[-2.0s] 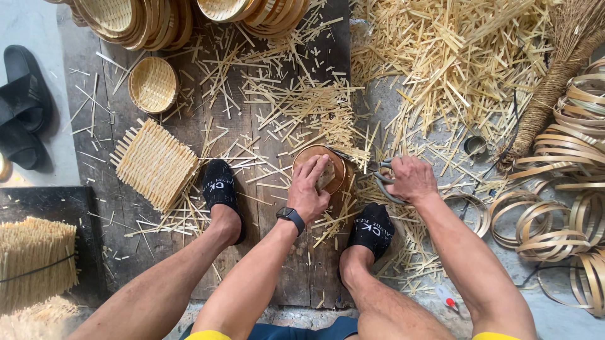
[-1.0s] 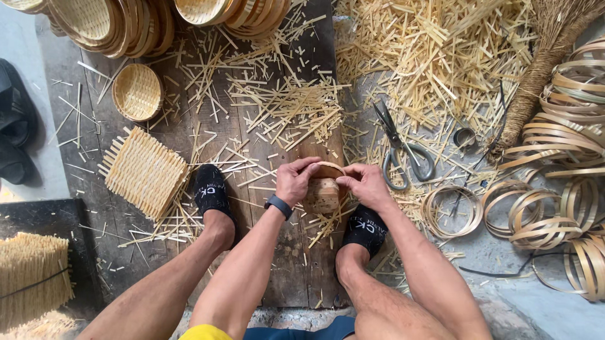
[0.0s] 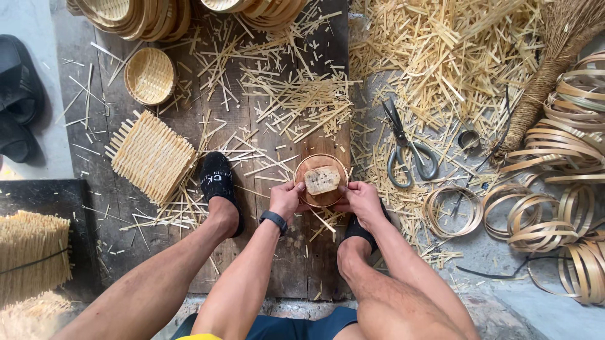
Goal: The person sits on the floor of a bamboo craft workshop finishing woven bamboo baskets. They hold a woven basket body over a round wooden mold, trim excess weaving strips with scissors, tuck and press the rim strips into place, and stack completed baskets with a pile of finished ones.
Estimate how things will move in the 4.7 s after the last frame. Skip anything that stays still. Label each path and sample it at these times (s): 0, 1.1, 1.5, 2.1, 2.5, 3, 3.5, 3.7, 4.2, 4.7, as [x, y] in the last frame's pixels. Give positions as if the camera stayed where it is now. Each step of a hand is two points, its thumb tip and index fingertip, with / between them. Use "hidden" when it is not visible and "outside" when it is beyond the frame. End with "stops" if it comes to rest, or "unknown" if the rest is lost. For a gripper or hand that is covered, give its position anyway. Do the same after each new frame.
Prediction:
round wooden mold with handle: [321, 180] [325, 186] [332, 179] [336, 181] [355, 176] [330, 173] [320, 167] [317, 168] stops
round woven bamboo basket: [321, 161] [325, 173] [325, 166] [303, 169] outside outside stops
left hand: [301, 183]/[307, 184] [308, 180]/[315, 165] [324, 166]/[323, 157] [289, 141]/[296, 149] outside [313, 165]/[319, 171] [193, 161]/[173, 137] [192, 174]/[181, 165] [183, 172]/[167, 163] [177, 170]/[160, 158]
right hand: [338, 188]/[339, 190] [338, 175]/[331, 165] [324, 191]/[332, 184] [349, 185]/[341, 179] [371, 181]/[359, 179] [362, 168]/[340, 164] [336, 177]/[331, 177] [336, 178]/[331, 181] [355, 184]/[347, 186] [355, 184]/[346, 186]

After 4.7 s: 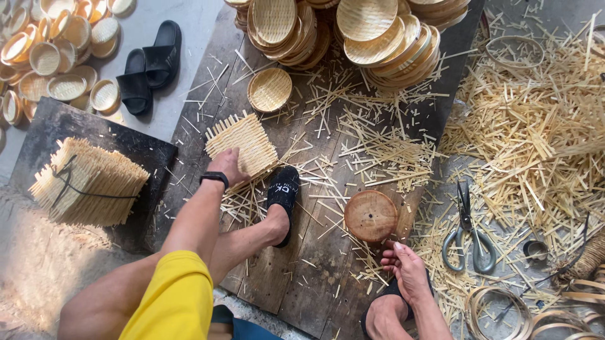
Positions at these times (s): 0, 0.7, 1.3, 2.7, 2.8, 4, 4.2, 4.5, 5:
square woven bamboo mat: [241, 145] [290, 117] [368, 215] [373, 216] stops
bamboo rim ring: hidden hidden hidden [538, 293] [492, 260] [375, 247] [372, 224] [371, 214] [366, 211]
left hand: [246, 169]/[237, 154] [282, 143]/[280, 147] [345, 207]/[339, 201] [438, 216]/[438, 210] [480, 230]/[477, 227] [379, 172]/[363, 186] [356, 165]/[356, 173] [351, 195]/[349, 193] [348, 196]/[345, 191]
right hand: [399, 246]/[388, 244] [411, 237]/[396, 231] [385, 228]/[389, 226] [547, 279]/[541, 270] [510, 277]/[510, 267] [427, 187]/[422, 208] [414, 205]/[411, 201] [396, 218]/[402, 214] [391, 217]/[397, 214]

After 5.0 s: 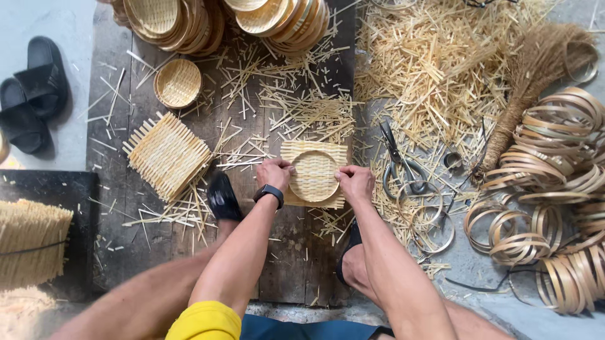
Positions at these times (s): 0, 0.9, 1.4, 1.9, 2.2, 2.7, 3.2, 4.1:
large metal scissors: [398, 161] [398, 161] [398, 161] [398, 161] [398, 161] [398, 161] [394, 165] [376, 197]
round wooden mold with handle: hidden hidden hidden hidden hidden [316, 164] [322, 180] [337, 179]
square woven bamboo mat: [314, 174] [314, 174] [320, 173] [318, 172] [319, 173] [340, 172] [352, 175] [362, 179]
left hand: [293, 168]/[289, 164] [293, 172]/[290, 168] [325, 158]/[326, 154] [323, 155]/[317, 159] [322, 155]/[317, 161] [315, 183]/[324, 179] [330, 192]/[329, 161] [345, 190]/[330, 165]
right hand: [337, 174]/[341, 170] [340, 175]/[344, 171] [313, 200]/[312, 209] [337, 171]/[339, 178] [333, 169]/[338, 176] [417, 180]/[423, 172] [394, 194]/[409, 181] [379, 211]/[394, 209]

